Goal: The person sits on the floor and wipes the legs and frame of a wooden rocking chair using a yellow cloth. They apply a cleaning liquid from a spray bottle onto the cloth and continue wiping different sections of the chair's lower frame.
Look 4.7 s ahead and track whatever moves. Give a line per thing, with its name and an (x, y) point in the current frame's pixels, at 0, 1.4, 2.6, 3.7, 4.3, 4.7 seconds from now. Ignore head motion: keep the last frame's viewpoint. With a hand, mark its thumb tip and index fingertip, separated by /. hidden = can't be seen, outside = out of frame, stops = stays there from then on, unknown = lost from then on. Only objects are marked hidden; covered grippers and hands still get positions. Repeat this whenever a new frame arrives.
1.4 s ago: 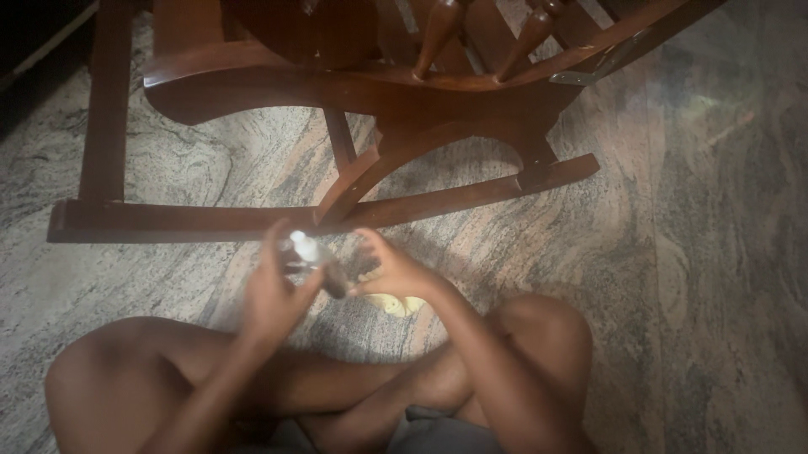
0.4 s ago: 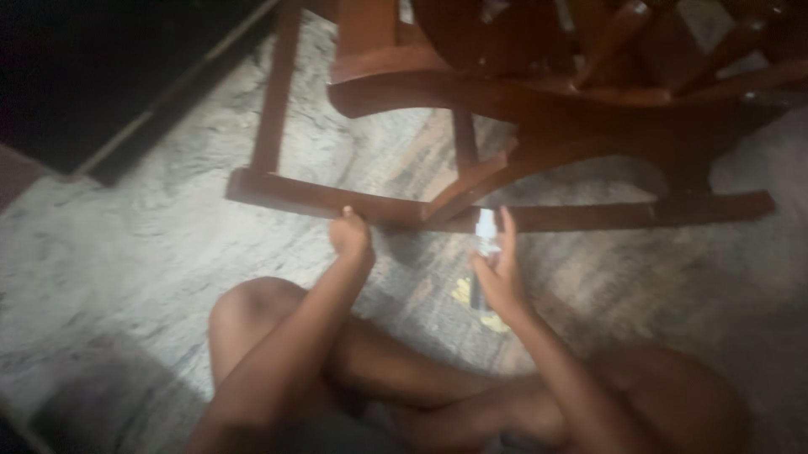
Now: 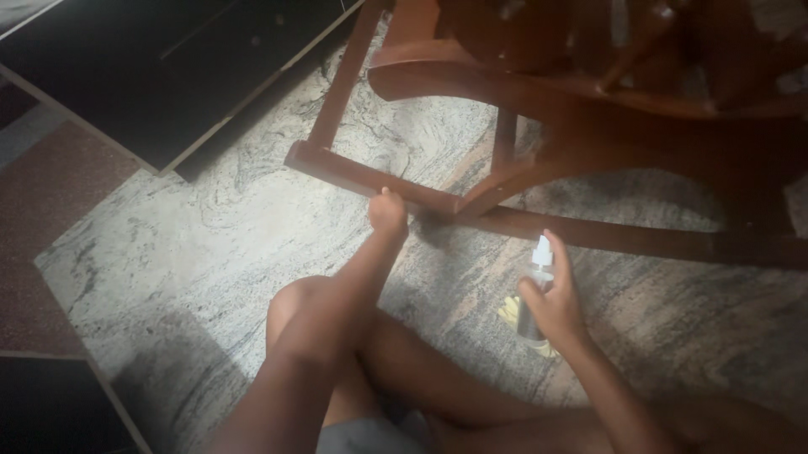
small clear spray bottle: (535, 293) (576, 286) (570, 237) (681, 250) (656, 250) (517, 253)
left hand: (388, 189)/(391, 205) (564, 340)/(560, 302) (489, 266)/(472, 243) (502, 283)/(496, 257) (496, 289)/(492, 260) (508, 284)/(513, 254)
right hand: (526, 284)/(551, 234) (540, 259)/(598, 227) (561, 246)/(568, 200) (663, 254)/(688, 214) (628, 260)/(663, 224) (497, 263)/(519, 227)

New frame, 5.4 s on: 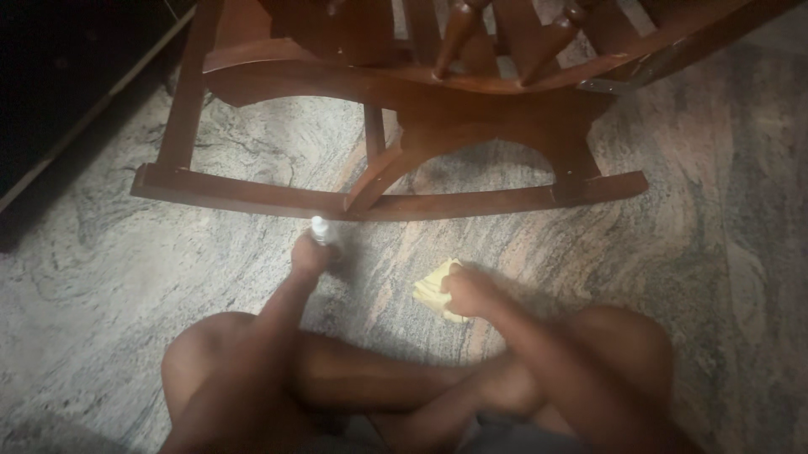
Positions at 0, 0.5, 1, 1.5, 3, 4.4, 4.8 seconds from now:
small clear spray bottle: (323, 242) (333, 249) (333, 249) (333, 249) (333, 249) (322, 240) (417, 261)
yellow cloth: (438, 290) (443, 252) (459, 274) (455, 264) (464, 288) (463, 232) (469, 226)
left hand: (338, 251)/(327, 239) (388, 263)/(364, 246) (401, 241)/(399, 241) (393, 238)/(398, 240) (428, 276)/(415, 266) (339, 237)/(305, 225) (435, 270)/(423, 252)
right hand: (447, 306)/(446, 287) (462, 221)/(437, 226) (450, 239)/(441, 226) (460, 223)/(451, 228) (436, 254)/(430, 247) (457, 229)/(448, 208) (476, 209)/(462, 200)

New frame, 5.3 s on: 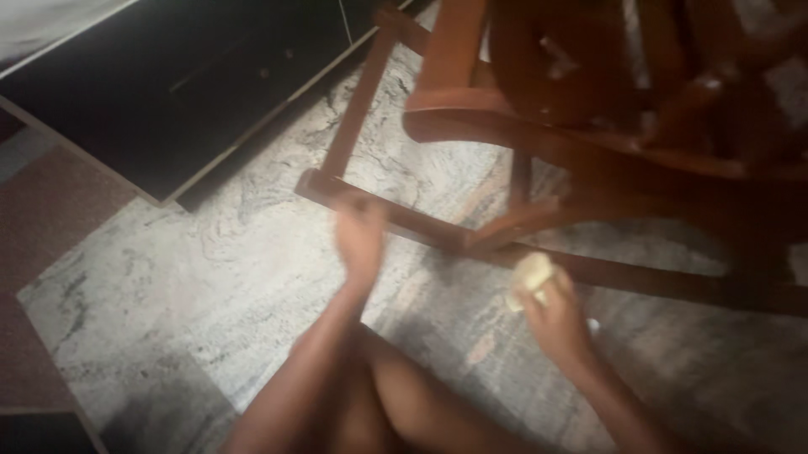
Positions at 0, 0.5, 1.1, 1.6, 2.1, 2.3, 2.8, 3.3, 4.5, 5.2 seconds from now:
yellow cloth: (530, 277) (435, 222) (386, 206) (321, 183) (433, 219) (337, 190) (477, 245) (532, 226) (659, 250) (650, 252)
left hand: (383, 216)/(365, 206) (287, 184)/(300, 183) (288, 186)/(303, 184) (288, 186)/(304, 186) (292, 186)/(306, 186) (295, 192)/(310, 186) (290, 191)/(299, 191) (448, 243)/(447, 204) (477, 241)/(451, 218) (473, 241)/(451, 206)
right hand: (520, 284)/(531, 266) (434, 238)/(435, 228) (390, 218)/(385, 204) (341, 199)/(328, 183) (443, 242)/(432, 222) (354, 207)/(343, 192) (487, 278)/(484, 271) (525, 239)/(524, 234) (657, 260)/(663, 249) (650, 264)/(657, 251)

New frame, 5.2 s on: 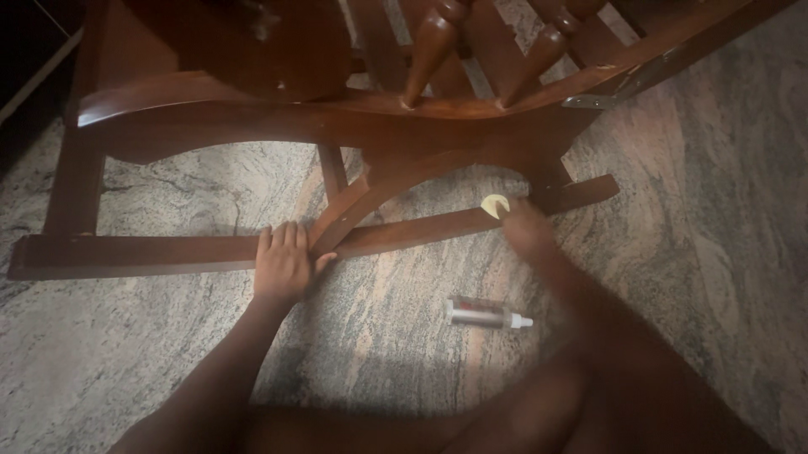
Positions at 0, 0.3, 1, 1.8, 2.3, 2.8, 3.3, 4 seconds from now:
yellow cloth: (495, 206) (413, 234) (409, 237) (428, 230) (391, 232) (398, 234) (491, 205) (381, 242)
right hand: (498, 216)/(499, 203) (430, 237)/(426, 226) (426, 245)/(415, 235) (443, 236)/(427, 223) (397, 233)/(395, 228) (411, 234)/(405, 233) (483, 202)/(480, 195) (382, 253)/(379, 245)

